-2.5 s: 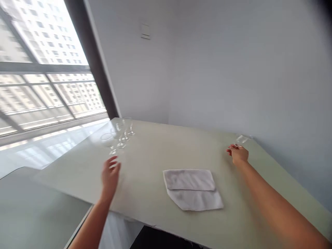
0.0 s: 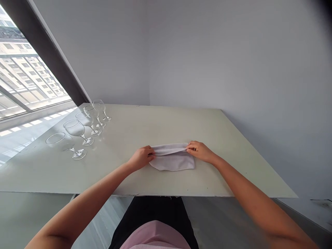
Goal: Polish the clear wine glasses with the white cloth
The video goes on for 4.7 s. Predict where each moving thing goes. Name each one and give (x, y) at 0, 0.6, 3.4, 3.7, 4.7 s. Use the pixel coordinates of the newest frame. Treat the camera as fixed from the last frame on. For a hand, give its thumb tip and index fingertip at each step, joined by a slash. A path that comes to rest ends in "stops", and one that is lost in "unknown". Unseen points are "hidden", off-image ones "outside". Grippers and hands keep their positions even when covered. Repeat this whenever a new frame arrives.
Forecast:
white cloth: (172, 156) (173, 146) (305, 182) (190, 139) (167, 151)
left hand: (155, 156)/(156, 157) (157, 124)/(160, 125) unknown
right hand: (188, 150)/(185, 152) (194, 128)/(191, 129) outside/(305, 168) (202, 140)/(188, 134) (168, 136)/(168, 136)

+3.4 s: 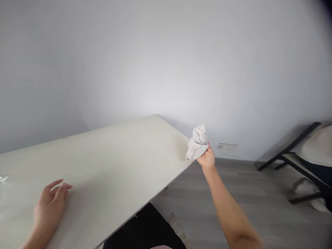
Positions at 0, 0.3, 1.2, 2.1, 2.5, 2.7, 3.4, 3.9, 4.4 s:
white cloth: (197, 144) (129, 152) (115, 174) (116, 170) (122, 154) (113, 158) (103, 168) (109, 172) (107, 184)
clear wine glass: outside outside outside (38, 151) (89, 153) (91, 156) (89, 161) (94, 163) (94, 168)
right hand: (207, 141)/(194, 137) (135, 149)/(126, 149) (113, 159)/(113, 158) (114, 154)/(115, 151) (120, 144)/(121, 142) (110, 150)/(107, 147) (104, 173)/(94, 166) (108, 167)/(108, 168) (111, 169)/(111, 174)

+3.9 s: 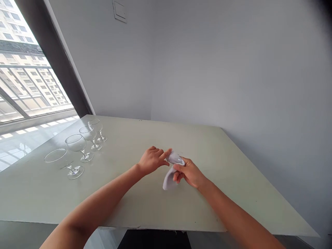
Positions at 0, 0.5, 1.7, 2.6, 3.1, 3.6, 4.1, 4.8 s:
white cloth: (173, 169) (173, 183) (180, 180) (172, 184) (178, 171) (197, 149) (174, 160) (173, 152)
clear wine glass: (173, 158) (188, 172) (193, 179) (184, 179) (177, 190) (167, 166) (177, 175) (178, 152)
left hand: (169, 163)/(171, 151) (172, 173)/(177, 158) (172, 176)/(175, 167) (165, 173)/(173, 166) (167, 182)/(165, 189) (160, 171)/(163, 169) (162, 174)/(164, 157) (164, 154)/(165, 147)
right hand: (174, 164)/(171, 164) (181, 170)/(176, 174) (179, 187)/(176, 187) (178, 172)/(175, 176) (184, 181)/(171, 186) (190, 168)/(183, 157) (175, 152)/(173, 160) (170, 154)/(167, 151)

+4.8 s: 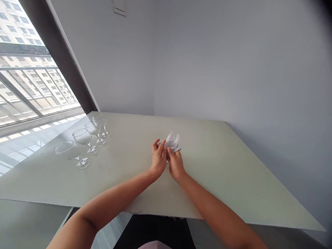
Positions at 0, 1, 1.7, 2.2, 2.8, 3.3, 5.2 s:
white cloth: (173, 145) (174, 147) (161, 159) (163, 154) (162, 172) (162, 172) (159, 172)
clear wine glass: (172, 142) (154, 145) (147, 141) (142, 139) (152, 136) (205, 128) (223, 128)
clear wine glass: (102, 125) (102, 125) (102, 125) (102, 125) (102, 125) (102, 125) (109, 124)
left hand: (164, 147)/(166, 141) (159, 141)/(154, 137) (155, 139)/(157, 140) (151, 137)/(151, 133) (156, 138)/(149, 128) (168, 153)/(167, 143) (119, 123)/(116, 123)
right hand: (169, 146)/(167, 144) (171, 149)/(170, 150) (164, 158)/(163, 155) (164, 151)/(162, 152) (163, 149)/(163, 147) (198, 133)/(198, 138) (163, 176)/(165, 176)

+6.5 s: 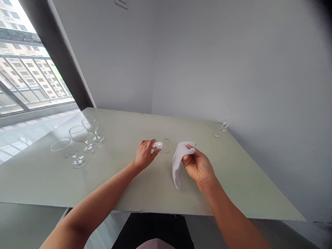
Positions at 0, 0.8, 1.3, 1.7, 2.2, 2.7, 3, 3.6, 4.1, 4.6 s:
white cloth: (181, 159) (167, 160) (172, 168) (173, 169) (174, 171) (176, 171) (173, 177) (176, 174) (178, 168) (170, 163)
clear wine glass: (162, 146) (168, 150) (173, 158) (177, 162) (180, 159) (180, 162) (180, 160) (180, 165) (174, 170) (169, 165)
left hand: (160, 149)/(157, 142) (163, 154)/(163, 149) (170, 166)/(164, 164) (170, 165)/(169, 154) (170, 160)/(171, 150) (168, 165)/(164, 169) (169, 162)/(168, 157) (170, 167)/(168, 169) (166, 168)/(159, 177) (163, 170)/(158, 173)
right hand: (187, 145)/(189, 146) (166, 161)/(164, 159) (173, 167)/(173, 168) (174, 170)/(173, 167) (181, 169)/(172, 163) (177, 174)/(174, 172) (176, 170)/(171, 165) (176, 177)/(174, 175) (182, 178)/(174, 177) (175, 177)/(168, 167)

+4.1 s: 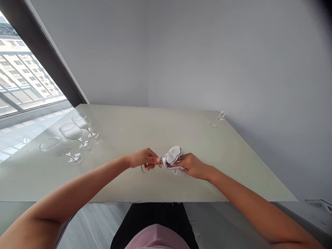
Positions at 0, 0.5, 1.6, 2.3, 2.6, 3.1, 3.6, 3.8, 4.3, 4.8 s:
white cloth: (174, 159) (165, 155) (161, 147) (160, 140) (160, 144) (157, 152) (154, 160) stops
clear wine glass: (164, 162) (158, 157) (158, 132) (143, 127) (146, 126) (143, 121) (158, 126) (170, 120) (213, 113) (211, 114)
left hand: (160, 160)/(154, 169) (159, 162)/(154, 166) (161, 135)/(161, 131) (151, 130)/(146, 128) (152, 130)/(154, 128) (150, 128)/(140, 120) (163, 137)/(153, 123) (163, 139)/(155, 124) (158, 141)/(160, 140) (156, 140)/(158, 138)
right hand: (177, 169)/(169, 168) (169, 169)/(161, 159) (164, 137)/(159, 142) (159, 149)/(156, 144) (161, 148)/(157, 147) (159, 144)/(155, 150) (159, 139)/(160, 141) (171, 134)/(172, 138) (206, 121)/(204, 125) (206, 121)/(206, 122)

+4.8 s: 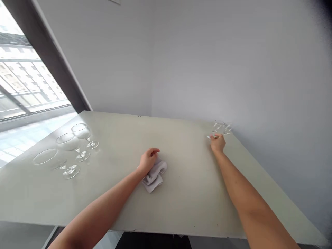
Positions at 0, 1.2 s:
white cloth: (155, 176) (169, 164)
left hand: (157, 154)/(159, 151) (99, 135)/(97, 136)
right hand: (210, 134)/(211, 135) (170, 156)/(171, 160)

